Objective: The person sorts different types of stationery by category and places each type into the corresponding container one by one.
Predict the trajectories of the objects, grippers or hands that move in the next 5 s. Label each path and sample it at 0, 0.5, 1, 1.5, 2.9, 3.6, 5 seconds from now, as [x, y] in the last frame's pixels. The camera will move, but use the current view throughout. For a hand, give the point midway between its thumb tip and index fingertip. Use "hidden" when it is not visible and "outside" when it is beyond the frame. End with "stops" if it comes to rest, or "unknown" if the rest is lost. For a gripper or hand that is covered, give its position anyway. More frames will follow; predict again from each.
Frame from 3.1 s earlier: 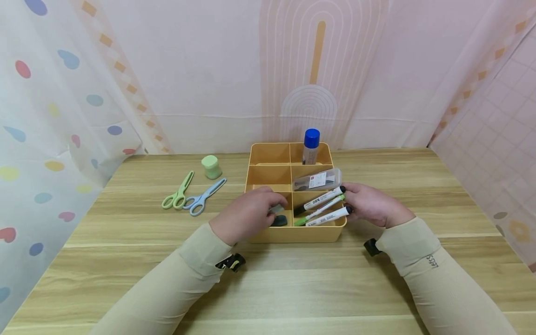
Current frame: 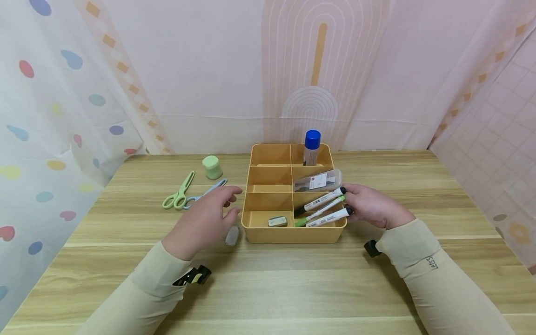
white rounded eraser: [232, 236] [232, 236] [232, 236] [234, 234] [234, 234] [232, 232] [226, 216]
left hand: [229, 200] [224, 216] [225, 227] [227, 233] [224, 235] [222, 235] [221, 217]

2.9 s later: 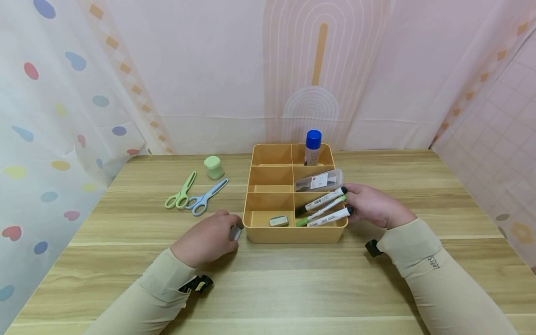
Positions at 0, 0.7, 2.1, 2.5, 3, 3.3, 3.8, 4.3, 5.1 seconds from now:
white rounded eraser: [235, 234] [233, 232] [227, 216] [228, 212] [233, 209] [238, 206] [240, 203] [250, 200] [265, 206]
left hand: [226, 234] [224, 235] [223, 217] [223, 212] [227, 209] [232, 207] [235, 203] [245, 201] [259, 208]

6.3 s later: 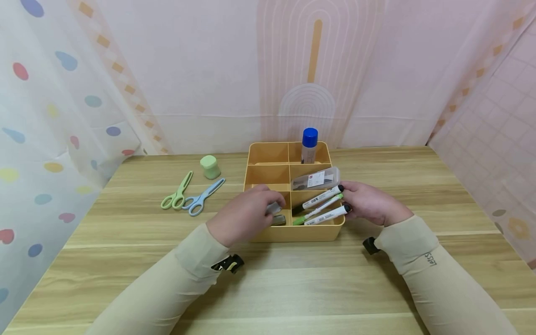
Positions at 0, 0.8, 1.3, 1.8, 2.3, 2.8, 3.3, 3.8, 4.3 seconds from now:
white rounded eraser: [273, 207] [278, 211] [279, 213] [279, 215] [279, 217] stops
left hand: [266, 211] [270, 214] [271, 216] [270, 216] [270, 217] [270, 218] [272, 219] [271, 213] [261, 191]

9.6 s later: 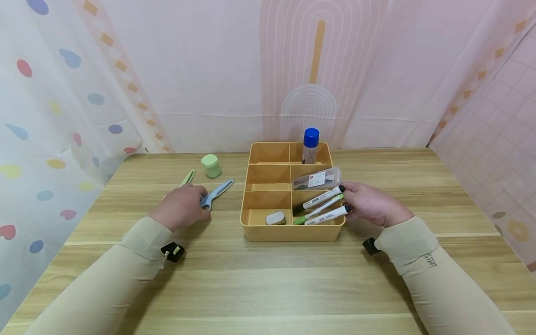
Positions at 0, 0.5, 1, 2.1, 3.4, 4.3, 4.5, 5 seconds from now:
light blue scissors: [211, 196] [209, 190] [210, 186] [227, 178] [243, 179] [250, 180] stops
left hand: [196, 206] [195, 201] [195, 197] [209, 188] [223, 185] [231, 185] [232, 185] [235, 184]

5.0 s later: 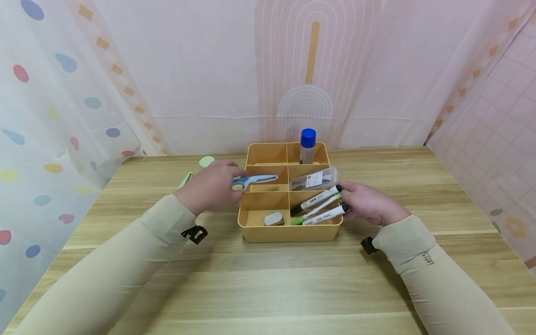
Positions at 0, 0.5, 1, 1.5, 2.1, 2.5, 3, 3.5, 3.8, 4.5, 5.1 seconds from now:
light blue scissors: [251, 180] [254, 180] [255, 180] [257, 181] [260, 184] [261, 183] [263, 183] stops
left hand: [233, 185] [236, 186] [238, 186] [240, 186] [244, 186] [246, 187] [247, 189] [248, 191] [250, 191] [247, 184] [229, 173]

